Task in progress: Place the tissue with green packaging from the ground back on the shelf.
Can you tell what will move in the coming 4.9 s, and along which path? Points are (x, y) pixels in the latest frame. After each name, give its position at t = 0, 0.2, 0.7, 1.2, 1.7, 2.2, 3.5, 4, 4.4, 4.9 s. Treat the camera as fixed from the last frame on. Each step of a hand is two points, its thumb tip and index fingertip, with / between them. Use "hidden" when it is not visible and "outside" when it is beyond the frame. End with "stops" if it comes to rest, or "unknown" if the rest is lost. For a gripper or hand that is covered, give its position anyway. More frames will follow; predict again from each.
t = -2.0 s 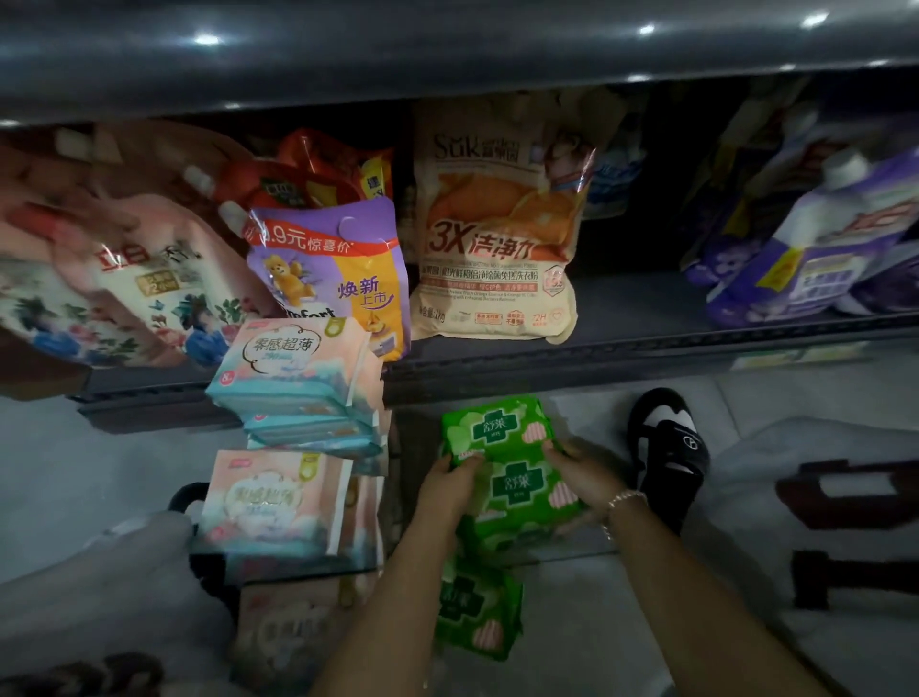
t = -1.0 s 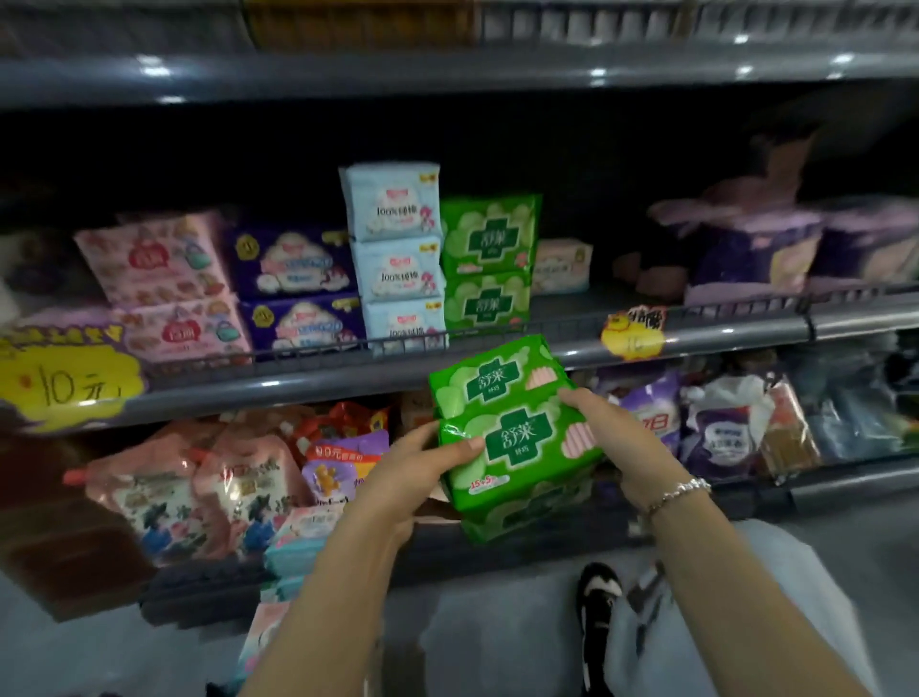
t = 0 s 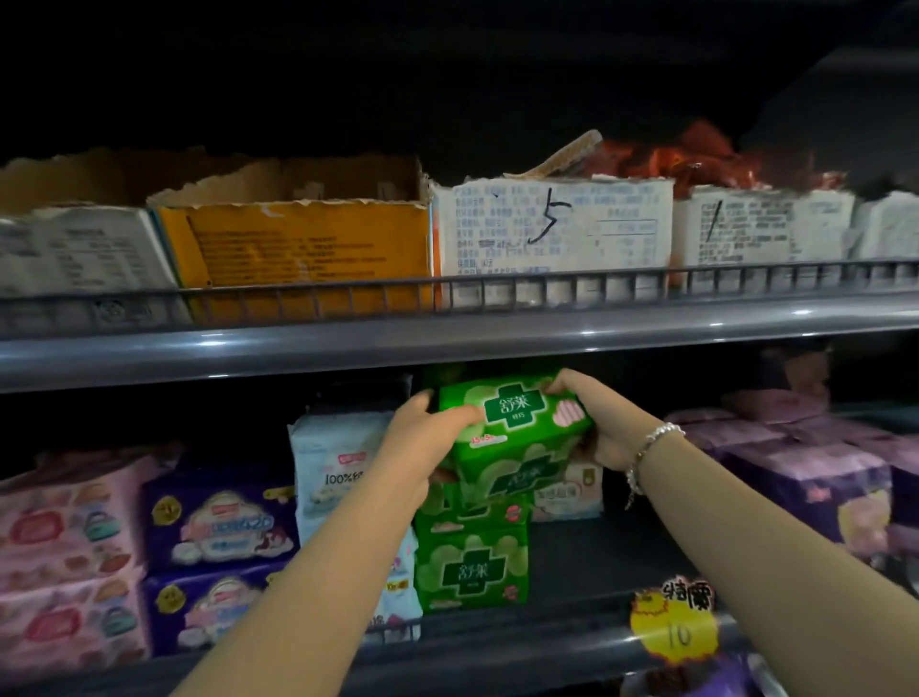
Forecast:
bunch of green tissue packs: (513, 435) (507, 432) (505, 417) (494, 401) (484, 389) (473, 387) (455, 387) stops
left hand: (490, 409)/(461, 400) (518, 469)/(462, 404) (507, 412)/(458, 388) (502, 397)/(430, 381) (494, 388)/(420, 369) (487, 387)/(416, 369) (492, 413)/(451, 385) (477, 547)/(458, 509) outside outside
right hand: (539, 395)/(534, 402) (533, 394)/(527, 402) (518, 448)/(512, 407) (504, 418)/(506, 393) (514, 405)/(485, 400) (491, 399)/(480, 386) (512, 400)/(509, 411) (514, 598)/(509, 558) outside outside

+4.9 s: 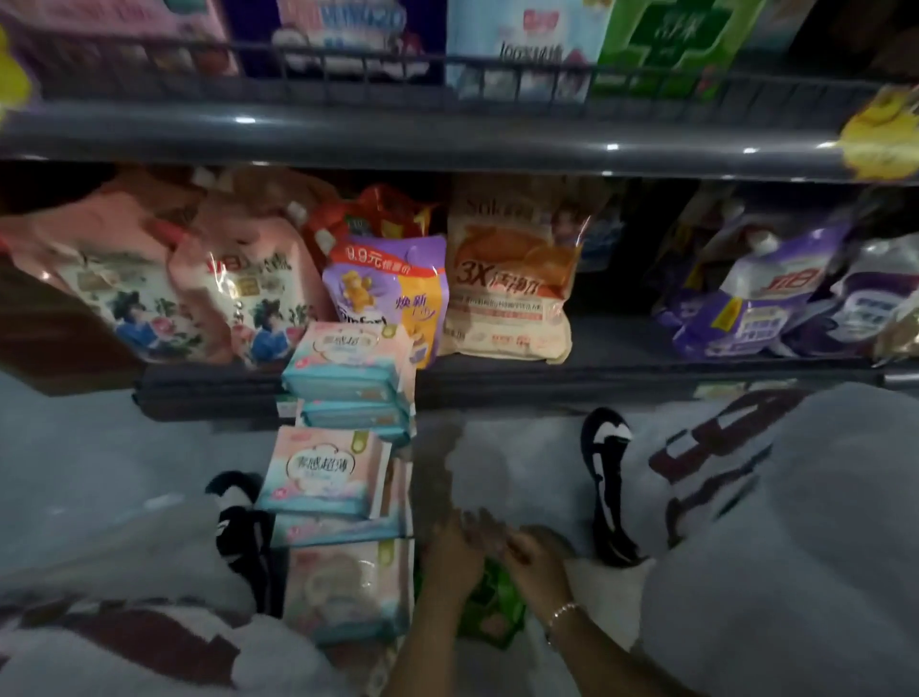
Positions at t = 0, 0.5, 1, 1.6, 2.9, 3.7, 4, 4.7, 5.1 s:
green tissue pack: (485, 604) (485, 599) (517, 488) (665, 189) outside outside outside stops
left hand: (473, 534)/(479, 540) (460, 559)/(443, 540) (487, 473)/(478, 459) (541, 199)/(538, 156) outside outside outside (413, 390)/(390, 356) (320, 451)/(302, 427)
right hand: (493, 546)/(487, 540) (498, 594)/(518, 587) (541, 491)/(537, 493) (728, 173)/(752, 131) outside outside outside (453, 365)/(441, 325) (399, 454)/(397, 433)

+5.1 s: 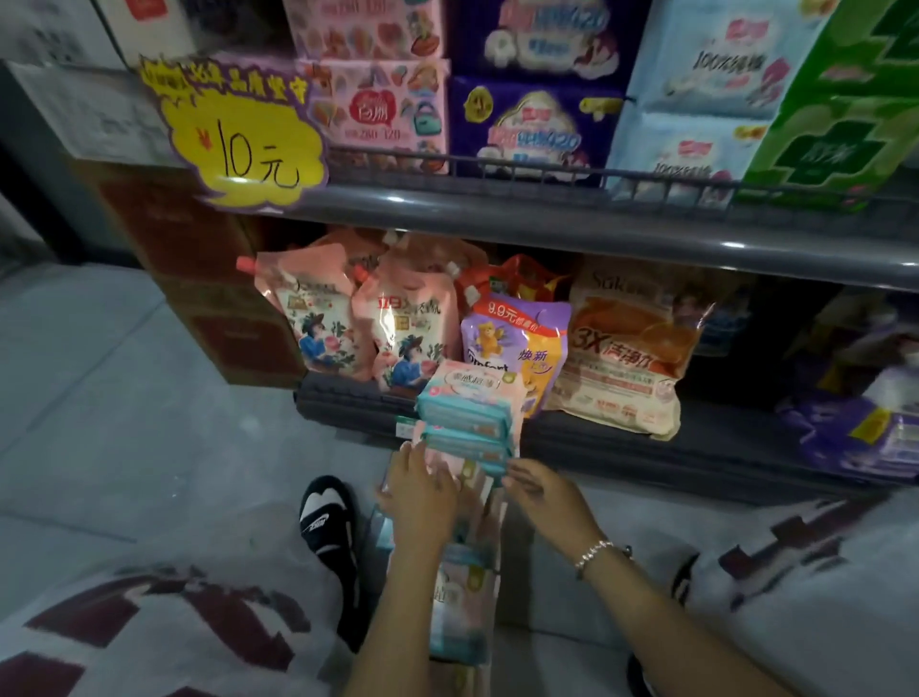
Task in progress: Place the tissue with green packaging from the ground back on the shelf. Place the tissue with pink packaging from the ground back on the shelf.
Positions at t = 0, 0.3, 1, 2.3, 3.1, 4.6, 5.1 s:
pink and blue tissue pack: (448, 500) (433, 477) (480, 493) (529, 492) outside outside outside
pink and blue tissue pack: hidden (458, 542) (430, 529) (458, 488) (727, 305) outside outside
left hand: (437, 466)/(424, 443) (405, 476)/(387, 476) (407, 479)/(408, 486) (454, 487)/(458, 501) (728, 294)/(720, 282) outside outside
right hand: (503, 485)/(503, 467) (472, 498)/(472, 485) (498, 489)/(491, 495) (553, 480)/(536, 477) outside/(890, 267) outside outside

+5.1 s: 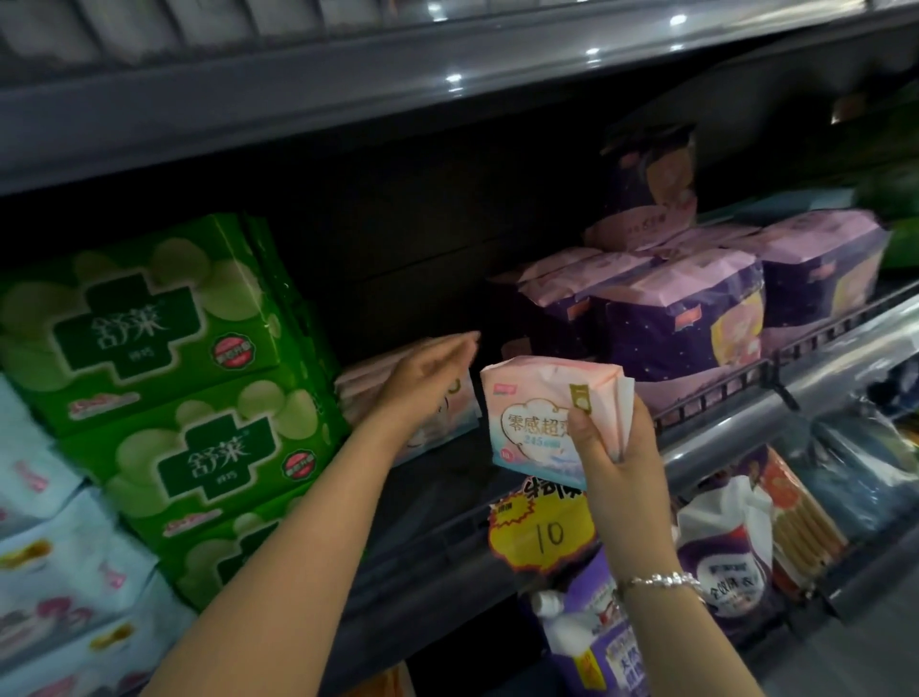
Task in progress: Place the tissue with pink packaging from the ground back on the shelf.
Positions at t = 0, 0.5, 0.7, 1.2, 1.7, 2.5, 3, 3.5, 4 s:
pink and blue tissue pack: (554, 420) (437, 431) (423, 433) (416, 416) stops
left hand: (479, 345)/(483, 326) (437, 417)/(423, 375) (412, 443)/(402, 363) (444, 425)/(440, 374) outside outside outside outside outside/(168, 668)
right hand: (575, 410)/(593, 381) (531, 433)/(572, 385) (514, 448)/(539, 399) (486, 489)/(492, 433) outside outside outside outside outside/(353, 662)

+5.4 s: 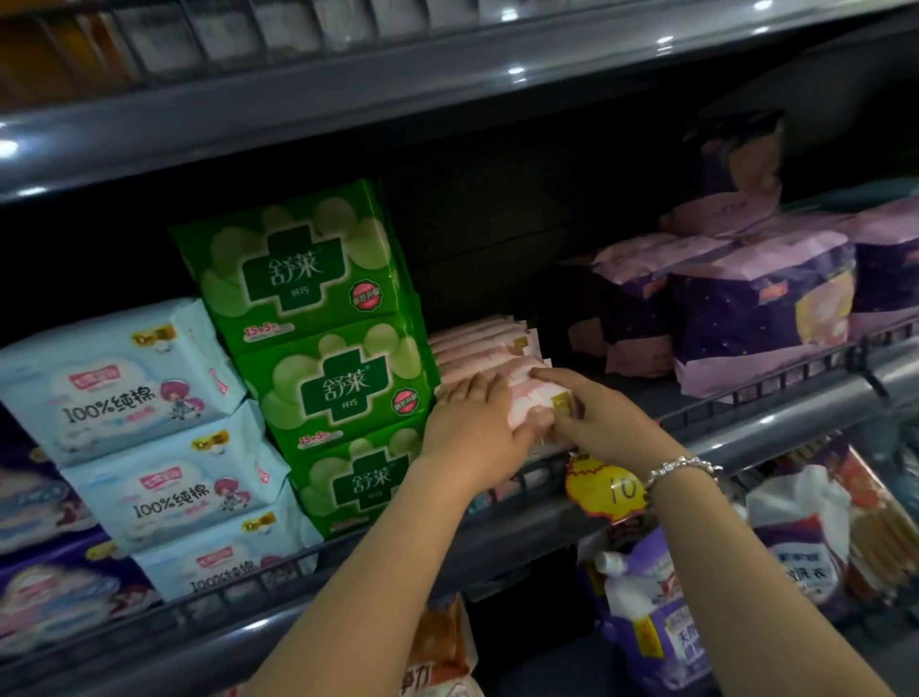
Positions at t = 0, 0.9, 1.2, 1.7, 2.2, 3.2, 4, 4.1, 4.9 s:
bunch of pink and blue tissue packs: (510, 407) (487, 367) stops
pink and blue tissue pack: outside outside outside outside outside (477, 561) (515, 391) (519, 402) (518, 407)
left hand: (543, 410)/(503, 362) outside/(259, 684) outside outside outside (407, 634)/(373, 582) (514, 420)/(449, 392) (520, 432)/(458, 410) (511, 437)/(450, 391)
right hand: (543, 412)/(529, 369) outside/(370, 673) outside outside outside (467, 647)/(479, 579) (541, 395)/(548, 345) (548, 403)/(554, 359) (540, 416)/(554, 368)

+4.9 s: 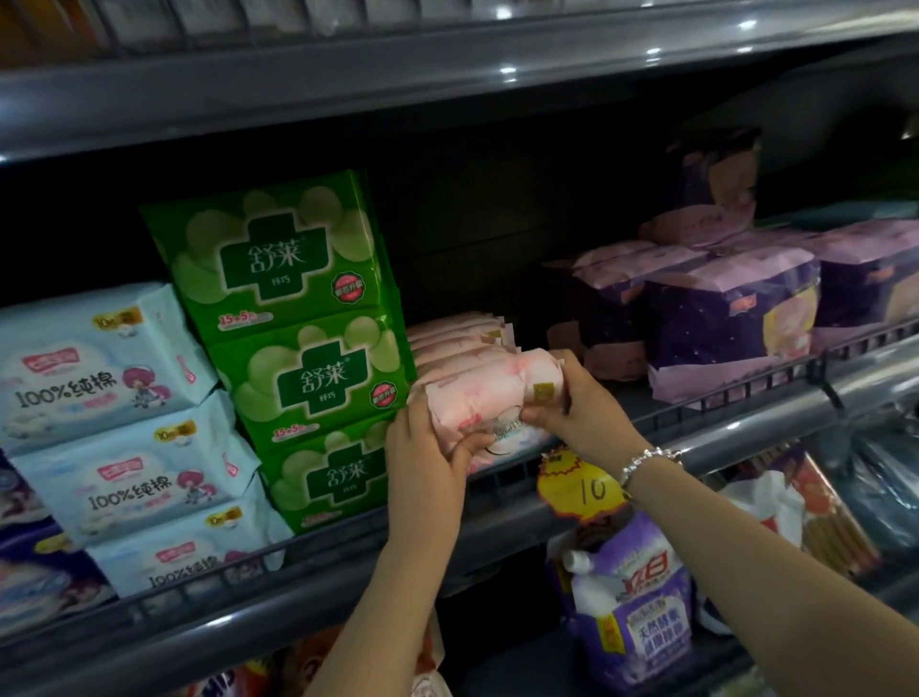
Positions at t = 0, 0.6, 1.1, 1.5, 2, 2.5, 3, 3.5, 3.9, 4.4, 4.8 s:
pink and blue tissue pack: (495, 405) (505, 415) (490, 417) (491, 418) (514, 416) (507, 409) (505, 417) (505, 417) hidden hidden hidden
left hand: (486, 436)/(428, 388) (512, 443)/(480, 374) (503, 470)/(472, 418) (501, 435)/(482, 371) (498, 385)/(476, 345) (492, 388)/(477, 351) (283, 681)/(278, 594) outside outside outside outside
right hand: (516, 416)/(532, 368) (510, 409)/(494, 369) (507, 420)/(488, 372) (513, 414)/(490, 368) (520, 375)/(501, 356) (515, 376)/(497, 355) (368, 696)/(368, 603) outside outside outside outside

